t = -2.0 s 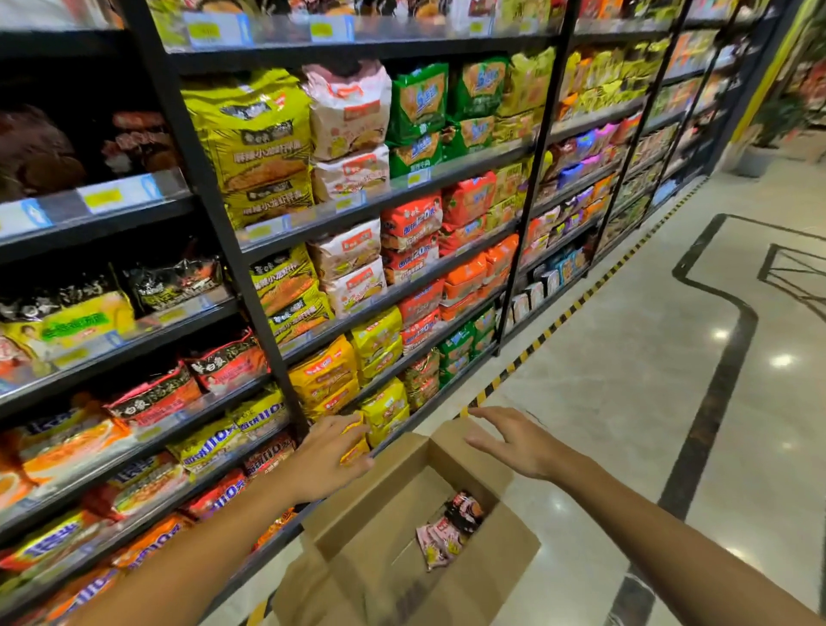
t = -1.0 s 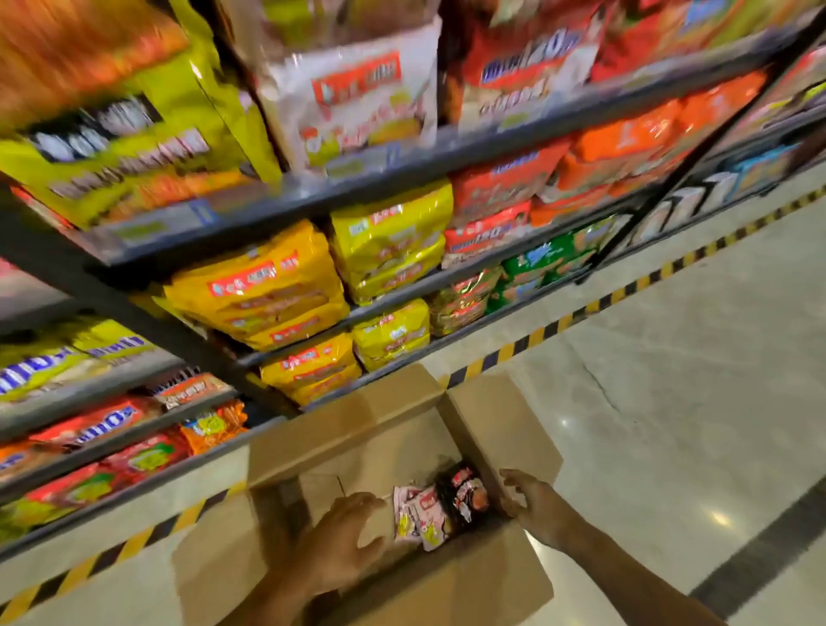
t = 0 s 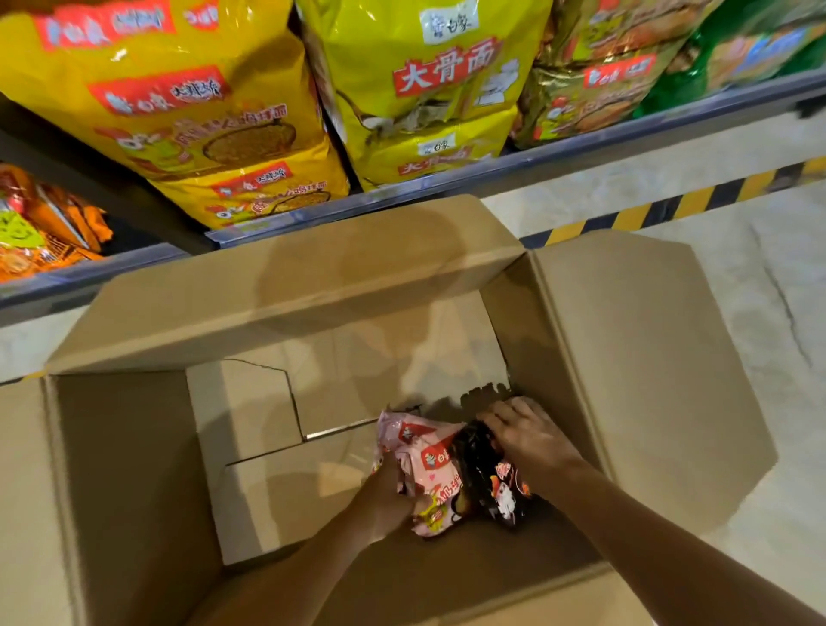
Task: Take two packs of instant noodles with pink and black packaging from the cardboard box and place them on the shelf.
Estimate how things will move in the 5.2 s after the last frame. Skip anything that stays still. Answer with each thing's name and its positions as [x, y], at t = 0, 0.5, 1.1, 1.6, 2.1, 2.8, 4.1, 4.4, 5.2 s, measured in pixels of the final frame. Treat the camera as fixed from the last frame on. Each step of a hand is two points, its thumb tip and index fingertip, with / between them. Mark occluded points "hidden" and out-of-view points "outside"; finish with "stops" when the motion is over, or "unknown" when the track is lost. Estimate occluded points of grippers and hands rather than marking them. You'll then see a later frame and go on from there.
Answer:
pink instant noodle pack: [432, 480] [414, 479] outside hidden hidden hidden hidden hidden hidden
black instant noodle pack: [490, 472] [489, 460] [390, 434] hidden hidden hidden hidden hidden hidden
left hand: [431, 501]/[414, 452] [411, 483]/[401, 450] outside unknown
right hand: [529, 481]/[493, 429] [507, 440]/[483, 400] [435, 441]/[411, 270] unknown

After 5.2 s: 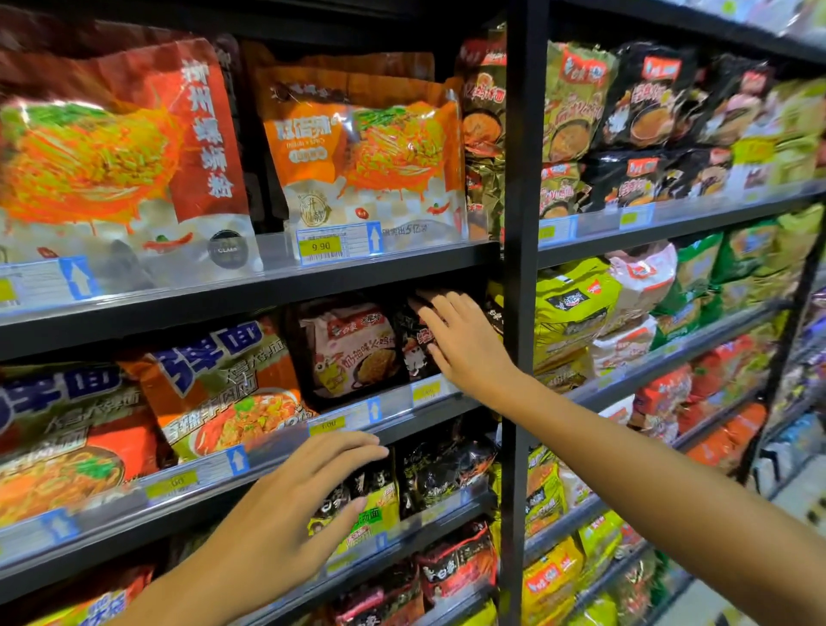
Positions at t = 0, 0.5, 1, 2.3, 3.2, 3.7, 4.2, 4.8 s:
black instant noodle pack: [417, 341] [453, 350] stops
left hand: [370, 506]/[392, 452] [435, 561]/[457, 512] outside/[490, 572] outside outside outside outside outside
right hand: [438, 349]/[431, 314] [500, 471]/[491, 418] outside/[620, 562] outside outside outside outside outside

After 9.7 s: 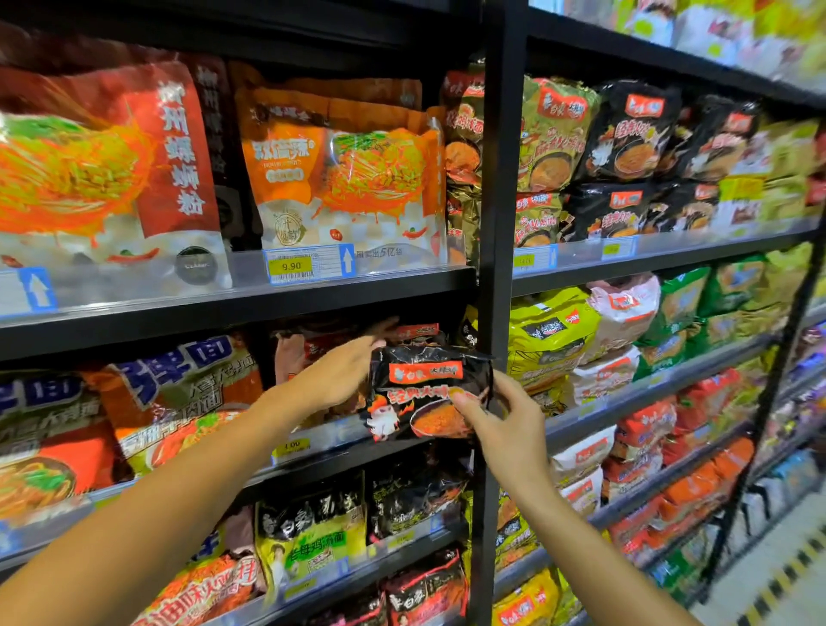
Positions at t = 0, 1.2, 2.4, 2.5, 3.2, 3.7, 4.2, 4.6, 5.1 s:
pink instant noodle pack: [310, 359] [310, 359] [313, 370] [313, 371] [315, 370] [322, 377] stops
black instant noodle pack: [430, 392] [418, 372] [409, 354] [409, 354] [409, 350] [414, 352] [414, 349] [415, 351] [423, 360]
left hand: [377, 352]/[385, 344] [341, 412]/[349, 377] [373, 423]/[353, 400] [369, 420]/[351, 405] [394, 403]/[363, 386] [391, 418]/[373, 381] [380, 428]/[355, 398] [376, 421]/[351, 398] [314, 449]/[304, 414]
right hand: [458, 395]/[464, 377] [416, 392]/[475, 348] [376, 378]/[411, 361] [380, 380]/[409, 355] [387, 384]/[412, 364] [379, 385]/[410, 355] [386, 388]/[403, 358] [375, 386]/[394, 347] [380, 409]/[391, 373]

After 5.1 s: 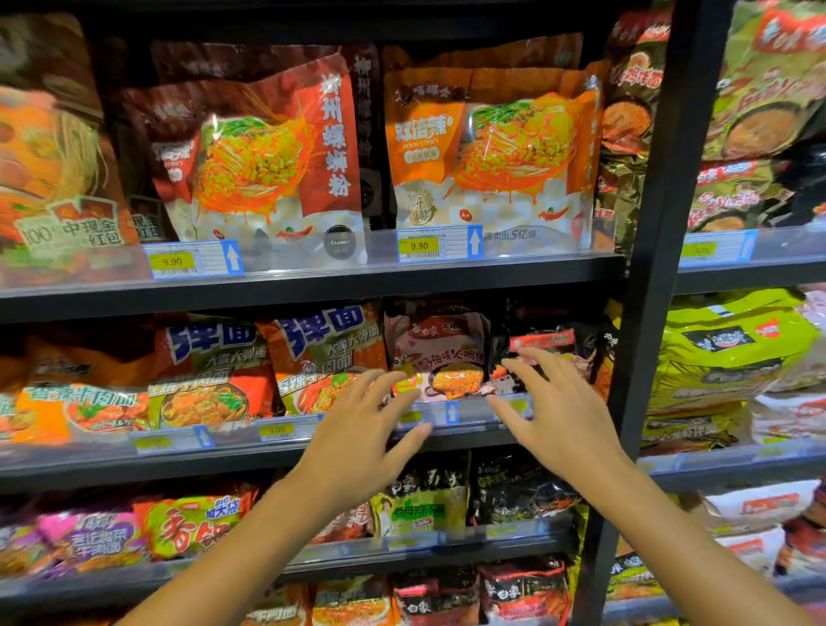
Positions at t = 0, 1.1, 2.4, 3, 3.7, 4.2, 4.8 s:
black instant noodle pack: [547, 354] [539, 341] [513, 360] stops
left hand: [425, 423]/[420, 388] [478, 405]/[477, 374] [207, 422]/[236, 380] [220, 417]/[222, 373] outside outside outside
right hand: [494, 398]/[510, 362] [506, 369]/[536, 355] [293, 388]/[319, 368] [264, 390]/[310, 357] outside/[49, 378] [38, 426]/[86, 375] [16, 429]/[65, 386]

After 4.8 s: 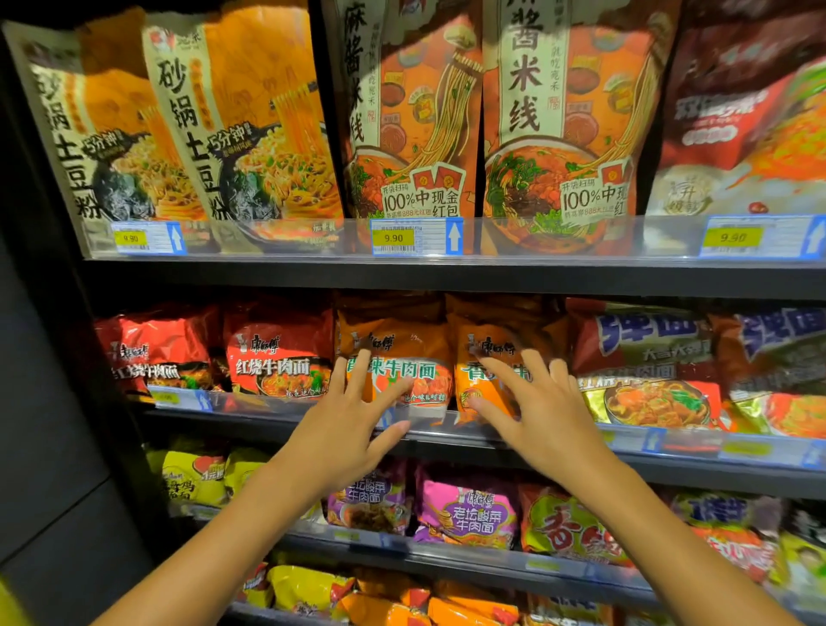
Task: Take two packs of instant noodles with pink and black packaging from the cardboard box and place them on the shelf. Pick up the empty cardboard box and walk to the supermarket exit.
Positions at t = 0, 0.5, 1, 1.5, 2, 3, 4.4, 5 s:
left hand: [407, 422]/[411, 371] [244, 420]/[248, 377] [190, 378]/[191, 338] [190, 388]/[196, 342] [194, 401]/[205, 367] outside/[603, 586] outside outside
right hand: [476, 398]/[487, 359] [343, 432]/[349, 378] [235, 387]/[270, 339] [227, 381]/[263, 335] [225, 400]/[254, 357] outside unknown

